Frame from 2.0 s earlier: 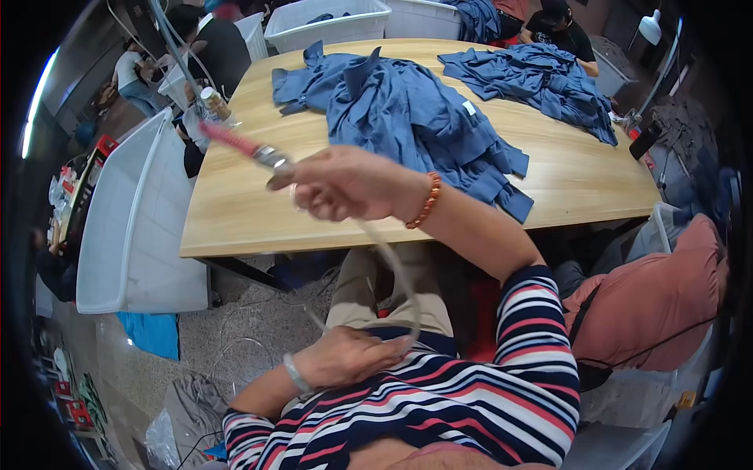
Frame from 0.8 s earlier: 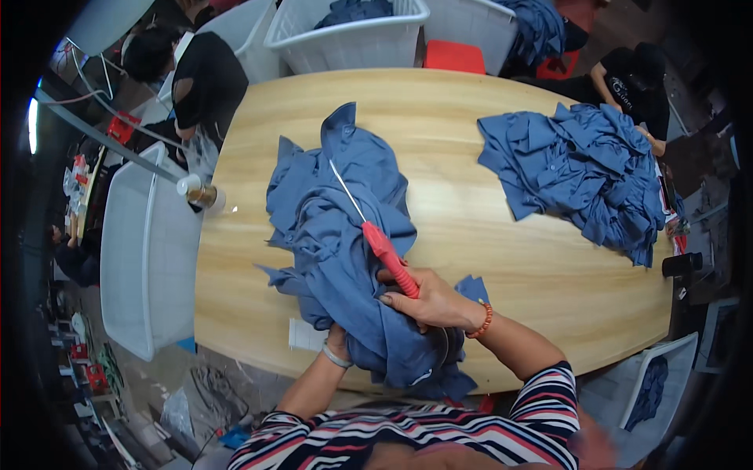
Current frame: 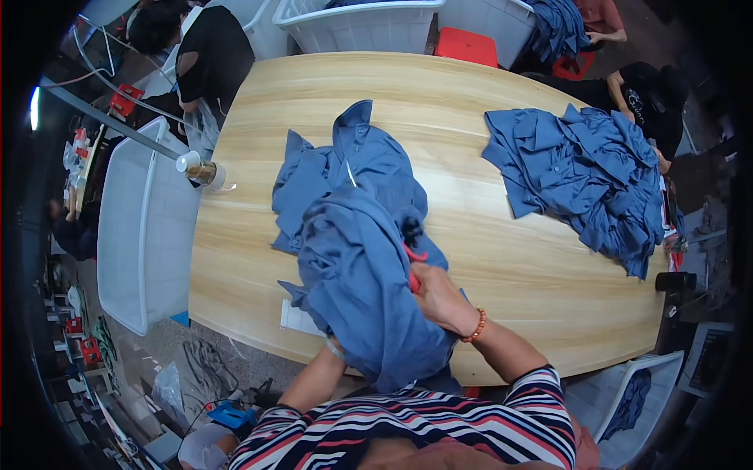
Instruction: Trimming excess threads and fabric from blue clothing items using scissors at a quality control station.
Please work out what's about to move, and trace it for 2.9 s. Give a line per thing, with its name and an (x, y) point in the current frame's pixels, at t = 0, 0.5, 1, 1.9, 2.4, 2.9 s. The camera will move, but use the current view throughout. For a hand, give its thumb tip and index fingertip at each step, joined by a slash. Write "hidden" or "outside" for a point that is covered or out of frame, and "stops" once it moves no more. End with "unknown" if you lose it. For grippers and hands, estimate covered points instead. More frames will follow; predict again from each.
red air blow gun with hose: (412, 268) (532, 190) (522, 233) (585, 274) (592, 271) (612, 275)
right hand: (399, 289)/(408, 284) (497, 228)/(480, 213) (504, 246)/(494, 244) (567, 264)/(564, 255) (582, 263)/(578, 257) (602, 269)/(599, 262)

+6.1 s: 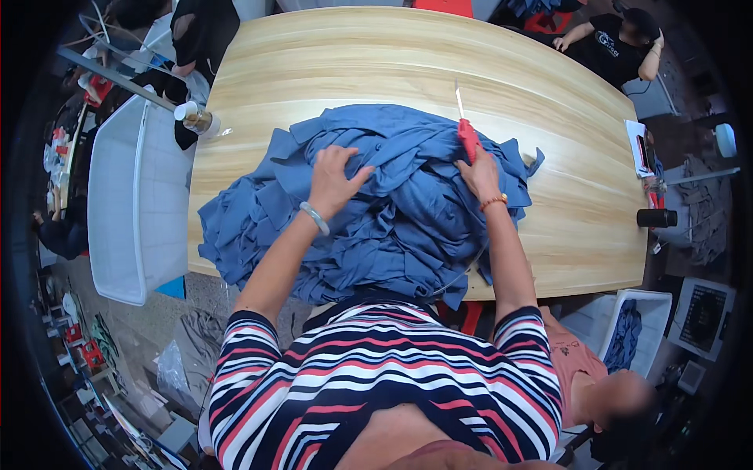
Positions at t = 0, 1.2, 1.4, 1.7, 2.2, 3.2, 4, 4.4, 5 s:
red air blow gun with hose: (468, 139) (436, 247) (445, 235) (452, 214) (434, 208) (429, 233) (506, 198) (440, 144) (479, 197)
large pile of blue shirts: (365, 209) (341, 204) stops
blue polo shirt: (394, 139) (405, 152) (407, 145) (403, 144) (395, 136) (360, 132) (480, 139) stops
left hand: (364, 168)/(350, 147) (381, 191)/(381, 188) (382, 169)/(374, 159) (380, 145)/(382, 149) (362, 143)/(368, 146) (426, 152)/(427, 167) (322, 180)/(319, 171) (323, 169)/(320, 144) (355, 188)/(361, 187)
right hand: (457, 163)/(471, 150) (447, 263)/(446, 247) (454, 250)/(451, 231) (458, 225)/(458, 212) (439, 219)/(440, 206) (443, 239)/(445, 226) (492, 210)/(500, 212) (433, 167)/(438, 167) (470, 206)/(482, 196)

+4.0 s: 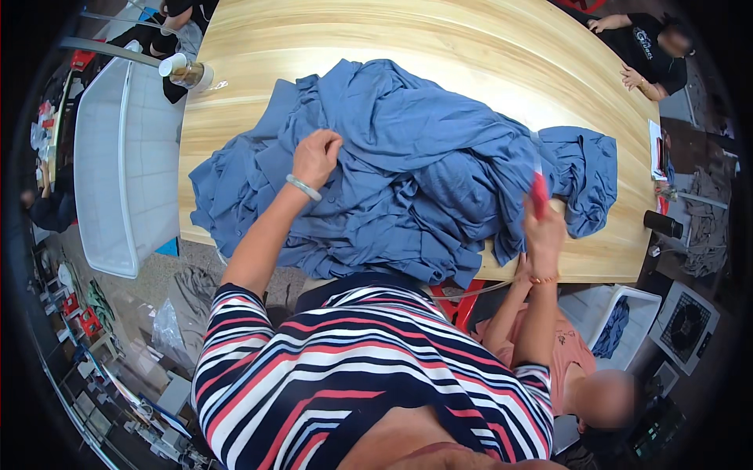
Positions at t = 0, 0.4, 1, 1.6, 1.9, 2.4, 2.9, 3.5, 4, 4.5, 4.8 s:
red air blow gun with hose: (539, 190) (480, 119) (518, 191) (469, 205) (462, 189) (422, 148) (460, 185) (443, 174) (449, 180) (430, 182) (422, 187)
blue polo shirt: (412, 117) (412, 117) (419, 118) (427, 108) (427, 104) (430, 104) (436, 110) stops
left hand: (341, 141)/(338, 130) (344, 129)/(343, 101) (379, 155)/(386, 154) (380, 124)/(379, 123) (369, 103)/(361, 103) (384, 114)/(380, 117) (373, 99)/(379, 105) (361, 101)/(370, 103) (345, 117)/(343, 102) (348, 104)/(350, 96) (355, 116)/(359, 109)
right hand: (524, 201)/(530, 203) (469, 144)/(475, 144) (508, 199)/(521, 189) (474, 219)/(477, 208) (467, 204)/(469, 190) (431, 165)/(442, 154) (462, 199)/(469, 188) (447, 193)/(457, 182) (454, 195)/(460, 186) (438, 198)/(446, 191) (433, 200)/(441, 194)

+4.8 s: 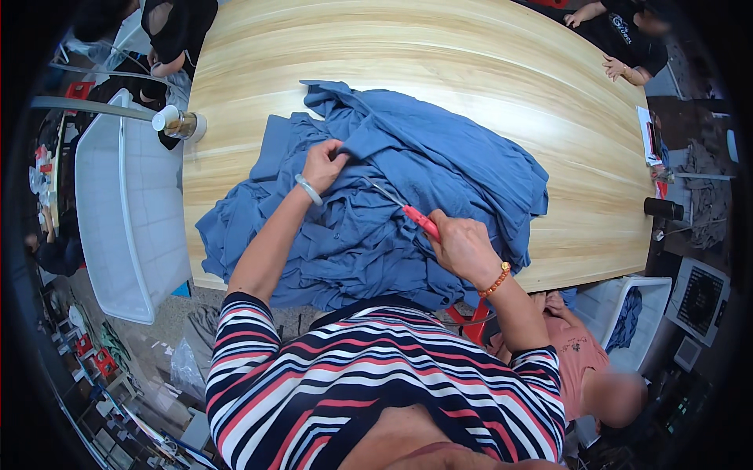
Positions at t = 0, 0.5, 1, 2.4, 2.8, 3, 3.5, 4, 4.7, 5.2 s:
red air blow gun with hose: (420, 221) (513, 238) (570, 250) (403, 208) (432, 228) (427, 239) (423, 257) (422, 256) (518, 255) (560, 254)
blue polo shirt: (426, 139) (487, 151) (590, 220) (590, 220) (590, 220) (590, 220) (590, 220) (590, 220) (590, 220) hidden
blue polo shirt: hidden hidden (424, 174) (367, 172) (366, 177) (365, 175) (360, 179) (360, 179) (502, 213) (588, 217)
left hand: (347, 155)/(350, 148) (503, 265)/(511, 258) (347, 215)/(347, 210) (336, 187)/(335, 188) (351, 227)/(341, 216) (355, 217)/(341, 202) (357, 218)/(350, 216) (334, 212)/(335, 219) (444, 291)/(441, 286) (339, 231)/(326, 211)
right hand: (432, 232)/(438, 225) (511, 205)/(515, 190) (558, 257)/(567, 241) (416, 221)/(404, 193) (441, 240)/(430, 210) (438, 251)/(427, 222) (435, 265)/(423, 239) (434, 268)/(424, 245) (576, 242)/(581, 243) (553, 265)/(554, 262)

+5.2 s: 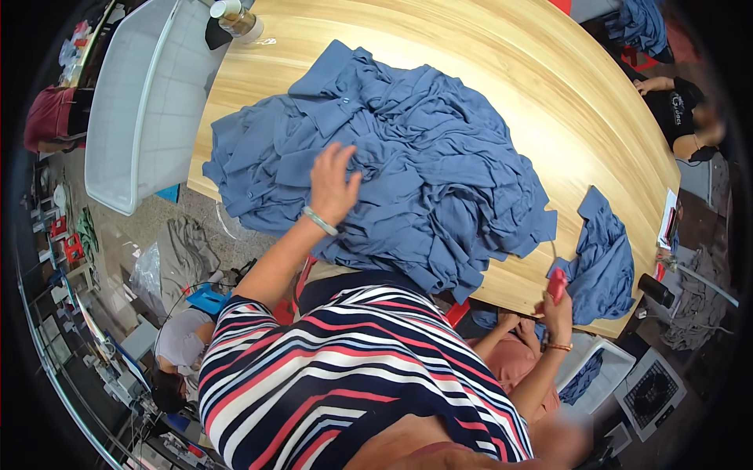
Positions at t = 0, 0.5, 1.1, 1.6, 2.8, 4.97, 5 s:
red air blow gun with hose: (557, 283) (498, 197) (411, 216) (459, 197) (424, 207) (452, 193) (454, 195)
blue polo shirt: (406, 135) (371, 125) (375, 142) (391, 121) (412, 143) (604, 214) (604, 214)
left hand: (360, 175)/(355, 150) (321, 72)/(318, 64) (345, 161)/(343, 163) (355, 86)/(362, 74) (366, 128)/(372, 129) (383, 171)/(378, 170) (382, 180)/(378, 178)
right hand: (546, 291)/(548, 289) (496, 211)/(499, 191) (424, 225)/(423, 208) (458, 214)/(459, 193) (432, 223)/(435, 205) (455, 215)/(456, 193) (458, 212)/(458, 190)

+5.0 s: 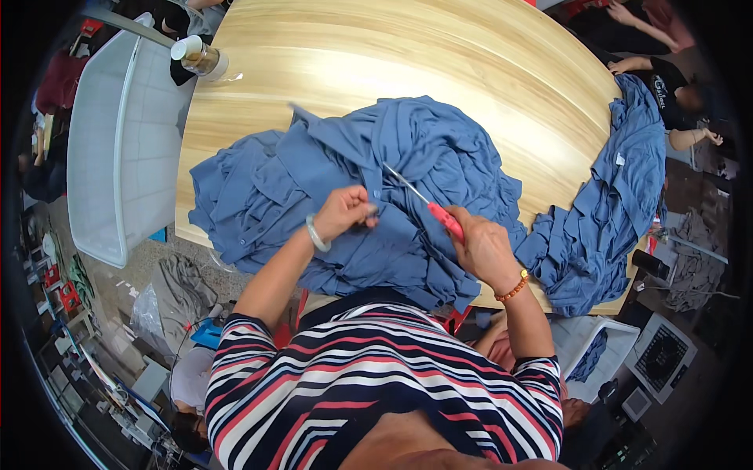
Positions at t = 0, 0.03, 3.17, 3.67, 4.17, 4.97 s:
red air blow gun with hose: (444, 219) (446, 221) (442, 269) (459, 219) (497, 228) (534, 238)
blue polo shirt: (382, 153) (382, 155) (438, 131) (388, 74) (625, 219) (620, 244)
blue polo shirt: hidden hidden hidden hidden (526, 272) (379, 175)
right hand: (449, 240)/(447, 218) (451, 237)/(449, 216) (441, 285)/(444, 256) (467, 214)/(470, 199) (618, 287)/(619, 290) (527, 245)/(537, 224)

